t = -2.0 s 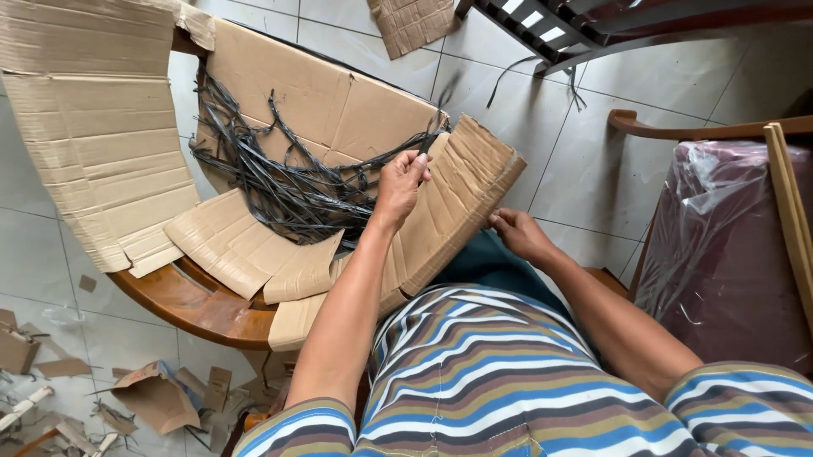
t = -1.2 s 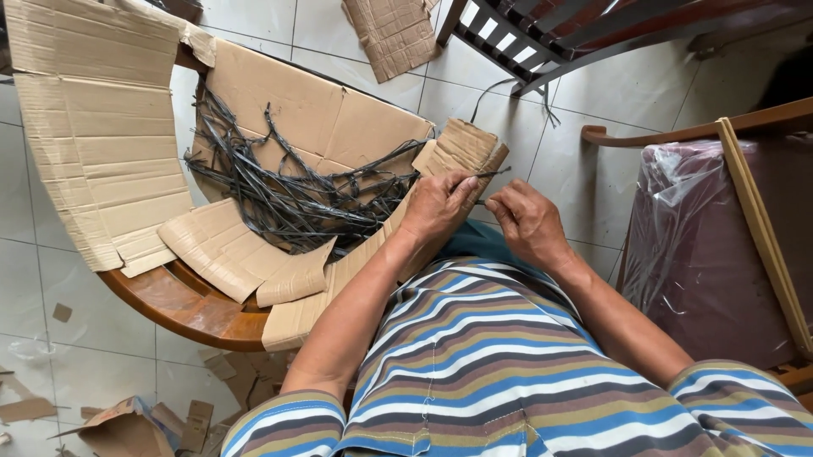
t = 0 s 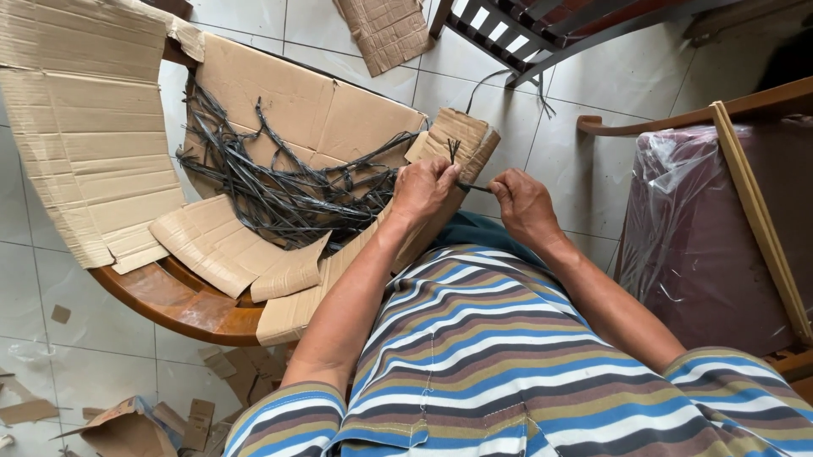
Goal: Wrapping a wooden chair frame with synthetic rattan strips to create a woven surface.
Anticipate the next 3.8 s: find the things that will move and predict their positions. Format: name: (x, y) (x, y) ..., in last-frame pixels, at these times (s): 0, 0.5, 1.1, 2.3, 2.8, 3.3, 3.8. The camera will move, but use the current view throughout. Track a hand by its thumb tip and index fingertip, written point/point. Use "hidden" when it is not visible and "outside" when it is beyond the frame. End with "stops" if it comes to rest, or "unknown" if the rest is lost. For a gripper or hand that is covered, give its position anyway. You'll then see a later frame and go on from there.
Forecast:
black synthetic rattan strip: (465, 185) (467, 169) (467, 178) (459, 177) (445, 171) (456, 190) (455, 184)
left hand: (459, 167)/(454, 177) (469, 178)/(459, 191) (456, 164)/(460, 172) (459, 158)/(458, 171) (450, 151)/(452, 165) (460, 195)/(450, 188) (442, 184)/(437, 195)
right hand: (494, 179)/(492, 189) (485, 155)/(485, 170) (499, 161)/(500, 187) (477, 181)/(477, 180) (454, 188)/(452, 178) (464, 183)/(457, 187) (490, 185)/(488, 195)

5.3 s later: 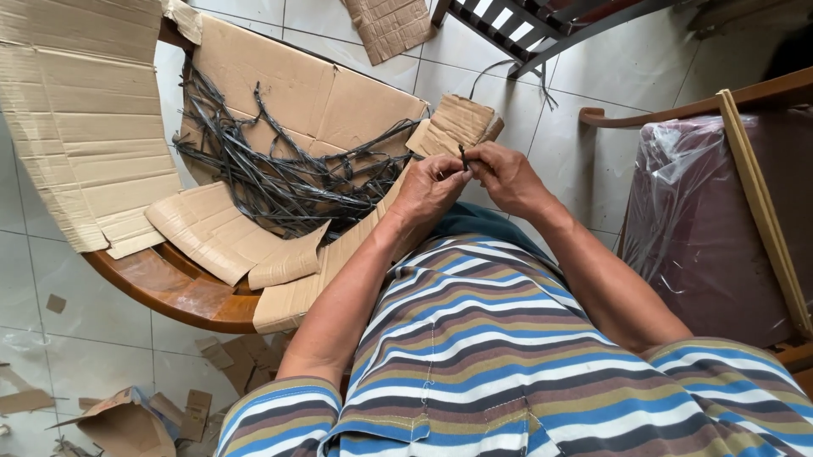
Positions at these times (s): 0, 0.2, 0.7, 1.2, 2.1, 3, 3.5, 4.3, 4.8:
short creased cardboard piece: (235, 241) (235, 241) (235, 241) (235, 241) (235, 241) (235, 241) (223, 258) (151, 323) (173, 318)
left hand: (472, 174)/(470, 171) (465, 165)/(465, 166) (463, 176)/(454, 147) (454, 174)/(451, 151) (450, 174)/(448, 178) (330, 270)/(321, 263) (226, 253)/(183, 247) (159, 323)/(153, 301) (178, 328)/(171, 314)
right hand: (473, 163)/(460, 154) (475, 166)/(463, 160) (472, 162)/(474, 158) (464, 172)/(461, 170) (474, 168)/(473, 172) (492, 200)/(492, 204) (357, 273)/(370, 275) (279, 314)/(267, 288) (258, 345)/(247, 311)

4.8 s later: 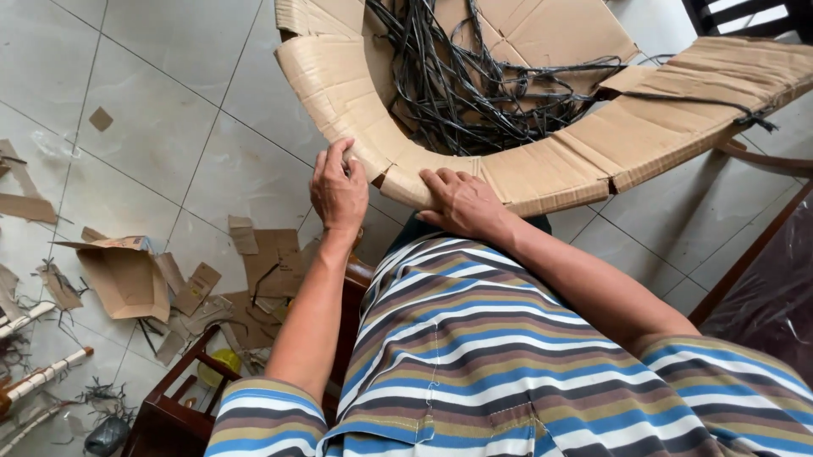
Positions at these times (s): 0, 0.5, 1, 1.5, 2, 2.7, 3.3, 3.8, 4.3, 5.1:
short creased cardboard piece: (379, 142) (376, 146) (389, 128) (375, 95) (375, 98) (359, 114) (369, 152) (376, 152) (381, 142) (384, 161)
black synthetic rattan strip: hidden hidden hidden hidden (431, 87) (398, 88) (409, 89) (468, 138) (534, 326) (424, 125)
left hand: (351, 164)/(353, 144) (391, 143)/(364, 143) (386, 136)/(368, 138) (384, 125)/(367, 124) (382, 123)/(370, 119) (387, 125)/(376, 130) (385, 124)/(373, 129) (388, 139)/(391, 129) (395, 142)/(388, 143) (401, 132)/(405, 132)
right hand: (423, 219)/(423, 178) (425, 221)/(420, 176) (441, 155)/(440, 155) (434, 132)/(430, 126) (442, 100)/(435, 89) (431, 144)/(426, 128) (410, 158)/(417, 147) (434, 129)/(413, 127) (605, 352)/(598, 337) (417, 232)/(419, 230)

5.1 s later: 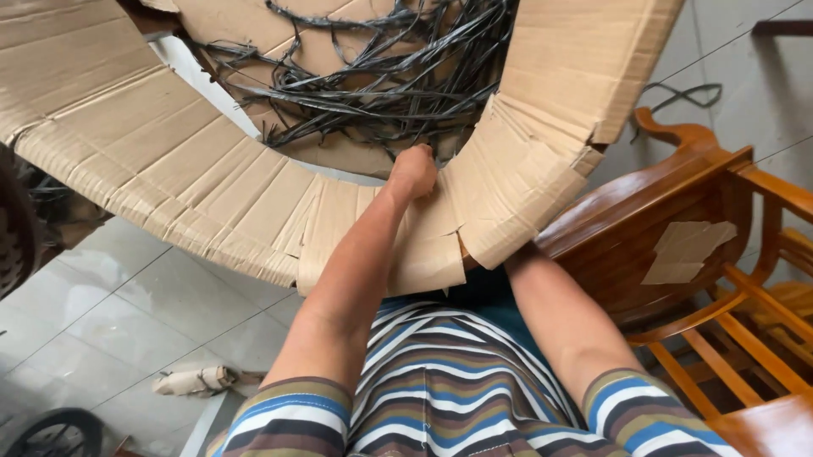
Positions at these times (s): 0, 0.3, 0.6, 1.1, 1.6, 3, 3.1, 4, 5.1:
short creased cardboard piece: (451, 209) (453, 215) (458, 215) (459, 242) (476, 316) stops
black synthetic rattan strip: (432, 142) (434, 149) (426, 150) (437, 192) (471, 283) (464, 274) (464, 276) (455, 239) (456, 258)
left hand: (430, 178)/(430, 168) (443, 164)/(433, 172) (433, 163)/(438, 171) (440, 196)/(445, 202) (471, 270)/(468, 276) (461, 246)/(464, 262) (460, 243)/(463, 263) (464, 230)/(458, 250) (454, 283)/(463, 259)
right hand: (544, 202)/(542, 195) (508, 215)/(506, 209) (484, 228)/(484, 224) (473, 272)/(469, 269) (481, 321)/(484, 321) (483, 290)/(487, 293) (484, 292)/(487, 295) (467, 272)/(465, 261) (466, 272)/(463, 277)

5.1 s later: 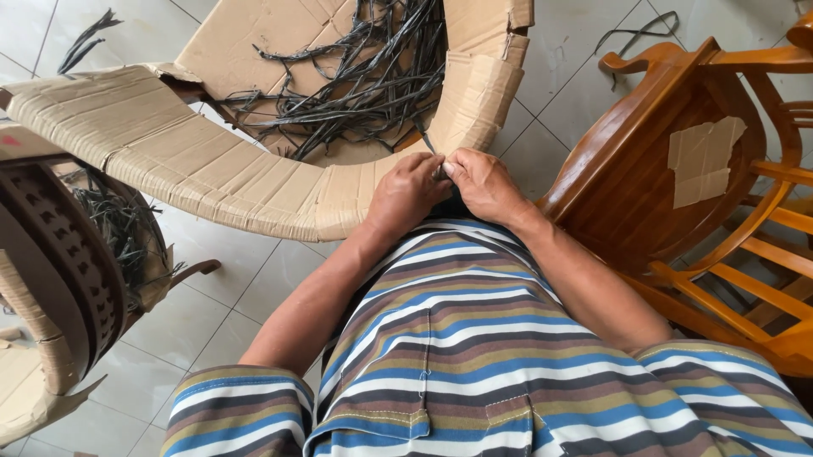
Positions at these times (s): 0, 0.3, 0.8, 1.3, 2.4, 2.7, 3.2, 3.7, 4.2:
black synthetic rattan strip: (437, 160) (444, 165) (457, 173) (456, 164) (453, 154) (455, 160) (455, 156) (453, 160) (457, 173)
left hand: (444, 184)/(443, 159) (437, 178)/(432, 180) (436, 166)/(436, 180) (462, 180)/(458, 177) (454, 173)/(447, 138) (461, 174)/(455, 147) (460, 158)/(464, 146) (465, 170)/(464, 148) (444, 141)/(449, 153)
right hand: (448, 167)/(449, 177) (461, 169)/(469, 175) (486, 186)/(487, 196) (459, 153)/(463, 161) (459, 156)/(461, 154) (463, 155)/(462, 151) (456, 163)/(456, 150) (466, 151)/(458, 142) (487, 187)/(478, 187)

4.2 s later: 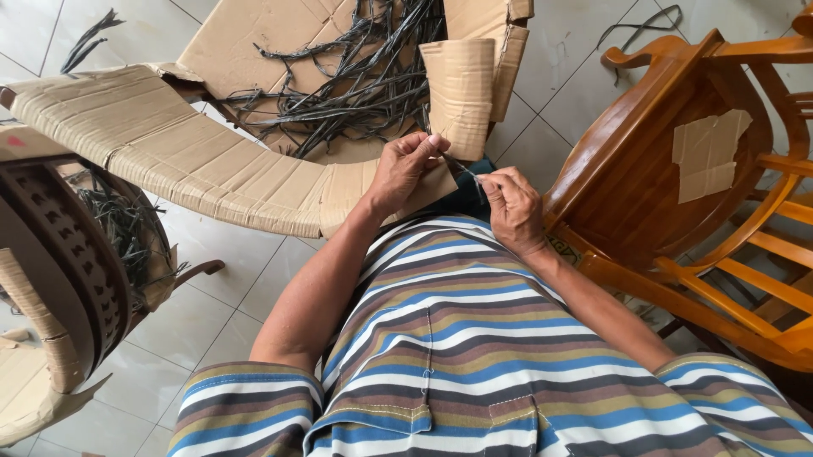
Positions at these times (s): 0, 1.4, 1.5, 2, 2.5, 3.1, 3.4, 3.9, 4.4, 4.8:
black synthetic rattan strip: (457, 166) (465, 156) (464, 157) (461, 159) (467, 159) (459, 156) (460, 156) (474, 157) (455, 147) (457, 159)
left hand: (443, 134)/(449, 147) (439, 135)/(437, 142) (430, 130)/(430, 139) (442, 140)/(440, 142) (456, 148)/(454, 149) (444, 166)/(442, 157) (438, 163)/(432, 160) (469, 162)/(470, 154) (457, 139)/(458, 144) (458, 138)/(458, 148)
right hand: (487, 179)/(478, 180) (511, 147)/(506, 164) (509, 153)/(504, 169) (498, 160)/(496, 173) (498, 158)/(495, 171) (511, 151)/(505, 164) (512, 154)/(506, 166) (499, 146)/(493, 153) (461, 168)/(469, 161) (467, 183)/(469, 168)

